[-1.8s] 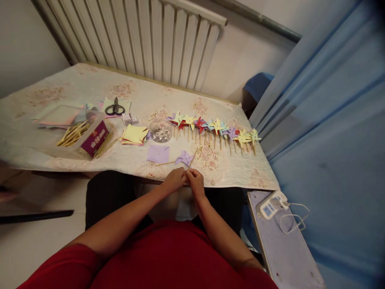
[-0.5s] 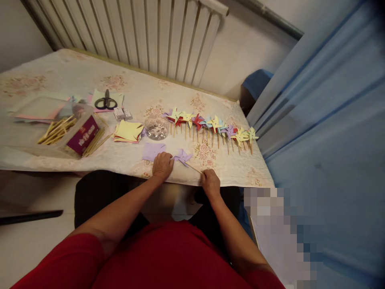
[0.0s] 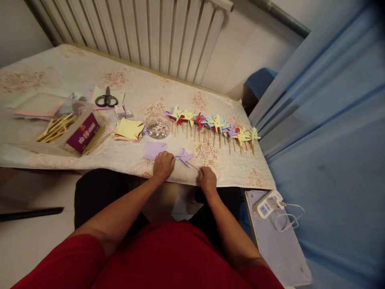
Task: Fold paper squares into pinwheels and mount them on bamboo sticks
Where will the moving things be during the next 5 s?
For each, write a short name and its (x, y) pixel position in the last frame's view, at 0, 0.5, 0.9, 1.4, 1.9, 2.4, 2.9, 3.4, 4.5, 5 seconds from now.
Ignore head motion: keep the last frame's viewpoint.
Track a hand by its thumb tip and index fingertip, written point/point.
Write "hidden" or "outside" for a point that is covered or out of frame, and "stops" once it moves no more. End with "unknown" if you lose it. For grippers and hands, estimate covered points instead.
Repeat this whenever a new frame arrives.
purple paper pinwheel on a stick: (183, 157) (183, 157) (183, 157) (183, 156) (182, 157) (184, 159) (190, 158) stops
bamboo stick: (192, 165) (192, 167) (193, 166) (192, 166) (203, 171) (207, 169) (207, 166) (206, 166) (201, 165) (201, 164)
left hand: (174, 159)/(173, 160) (175, 159)/(173, 160) (175, 159)/(173, 160) (175, 159)/(173, 160) (168, 161)/(168, 162) (168, 156)/(169, 158) (179, 149)/(178, 151) (181, 151)/(182, 150) (190, 163)/(190, 160) (191, 162)/(191, 159)
right hand: (202, 171)/(199, 172) (201, 172)/(198, 174) (202, 171)/(199, 173) (202, 172)/(199, 174) (212, 178)/(209, 179) (214, 176)/(213, 177) (217, 170)/(214, 170) (217, 170)/(214, 170) (211, 167)/(208, 167) (211, 167)/(208, 167)

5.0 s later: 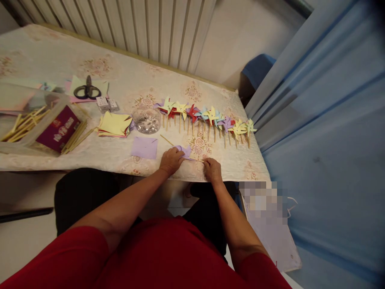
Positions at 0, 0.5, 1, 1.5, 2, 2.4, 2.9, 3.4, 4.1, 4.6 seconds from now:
purple paper pinwheel on a stick: (185, 152) (185, 152) (185, 151) (185, 152) (185, 152) (184, 153) (182, 156) stops
bamboo stick: (195, 160) (195, 160) (195, 160) (195, 160) (196, 160) (203, 160) (204, 157) (199, 160) (194, 163) (193, 163)
left hand: (184, 158)/(183, 155) (185, 158)/(184, 155) (185, 158)/(184, 155) (184, 158)/(183, 154) (184, 158)/(184, 154) (180, 157)/(181, 153) (173, 153)/(178, 149) (173, 155)/(172, 148) (179, 164)/(179, 160) (179, 163)/(178, 159)
right hand: (205, 162)/(202, 162) (205, 163)/(201, 163) (205, 163)/(201, 163) (205, 163)/(201, 163) (206, 163)/(203, 164) (212, 165)/(210, 165) (214, 164)/(212, 164) (209, 165)/(207, 166) (205, 165)/(203, 165) (204, 165)/(201, 165)

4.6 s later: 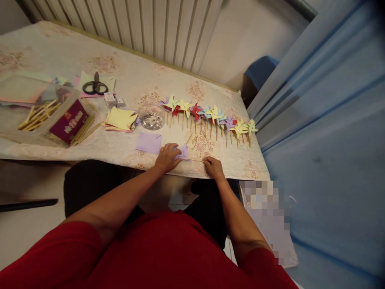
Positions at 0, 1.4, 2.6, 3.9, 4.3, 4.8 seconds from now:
bamboo stick: (194, 160) (192, 159) (199, 157) (206, 147) stops
left hand: (181, 159)/(181, 155) (181, 157)/(181, 154) (180, 157)/(180, 149) (185, 140)/(189, 143) (186, 140)/(187, 143) (185, 139)/(183, 142)
right hand: (205, 161)/(202, 162) (203, 159)/(200, 161) (210, 160)/(207, 161) (213, 155)/(210, 155) stops

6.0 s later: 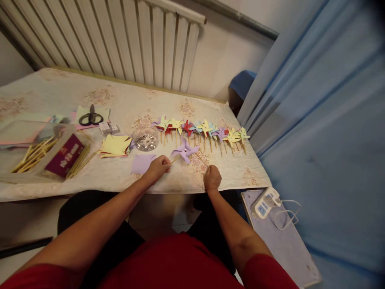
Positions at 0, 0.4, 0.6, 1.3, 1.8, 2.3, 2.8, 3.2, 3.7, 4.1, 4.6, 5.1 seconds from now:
purple paper pinwheel on a stick: (184, 151) (183, 152) (181, 153) (173, 155) (171, 162) (171, 168) (170, 168) (170, 168) (170, 168) (173, 167) stops
bamboo stick: (203, 161) (202, 160) (202, 160) (202, 161) (204, 162) (205, 163) (204, 164) (195, 170) (186, 174) stops
left hand: (169, 165)/(168, 165) (174, 171)/(171, 170) (175, 171)/(171, 170) (178, 176)/(175, 175) (185, 176)/(181, 176) (192, 176)/(190, 175) (181, 187)/(181, 188) (172, 188)/(174, 190) (161, 176)/(165, 174) (165, 173)/(171, 167) (166, 172)/(172, 168) (169, 171)/(172, 168)
right hand: (210, 168)/(208, 169) (210, 168)/(208, 169) (210, 168)/(208, 168) (210, 168)/(208, 169) (210, 168)/(208, 168) (210, 168)/(208, 168) (210, 168)/(208, 169) (206, 174)/(204, 175) (198, 177)/(195, 177) (195, 176)/(192, 177) stops

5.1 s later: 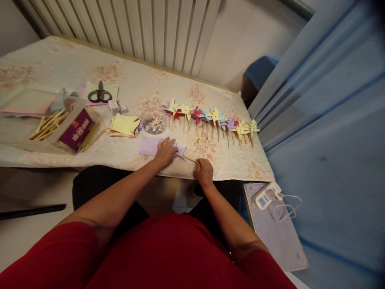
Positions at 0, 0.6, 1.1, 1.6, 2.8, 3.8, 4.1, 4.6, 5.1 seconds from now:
bamboo stick: (189, 159) (189, 158) (190, 159) (189, 158) (190, 159) (192, 159) (195, 162) (198, 157) (190, 160)
left hand: (175, 155)/(178, 153) (176, 154)/(179, 153) (176, 155)/(180, 153) (176, 155)/(179, 153) (177, 153)/(179, 153) (176, 155)/(179, 153) (173, 156)/(178, 151) (179, 169)/(181, 169) (189, 173)/(189, 172)
right hand: (199, 162)/(195, 162) (198, 163)/(195, 163) (199, 163)/(195, 163) (198, 164)/(194, 164) (198, 165)/(195, 165) (201, 165)/(197, 165) (208, 167)/(204, 168) (206, 162)/(205, 164) (198, 167)/(196, 168)

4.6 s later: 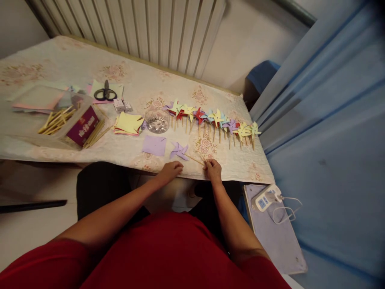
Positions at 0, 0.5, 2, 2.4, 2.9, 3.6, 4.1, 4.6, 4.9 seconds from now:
purple paper pinwheel on a stick: (179, 151) (179, 151) (184, 143) (177, 133) (173, 119) stops
bamboo stick: (199, 157) (192, 159) (207, 157) (192, 146) (179, 147) stops
left hand: (181, 168)/(183, 168) (191, 172)/(190, 171) (185, 173)/(182, 173) (176, 163)/(174, 163) (174, 148)/(170, 149) stops
right hand: (207, 162)/(206, 164) (199, 167)/(197, 168) (208, 165)/(206, 166) (197, 154)/(194, 156) (192, 141)/(190, 139) (190, 138)/(189, 136) (192, 138)/(191, 138) stops

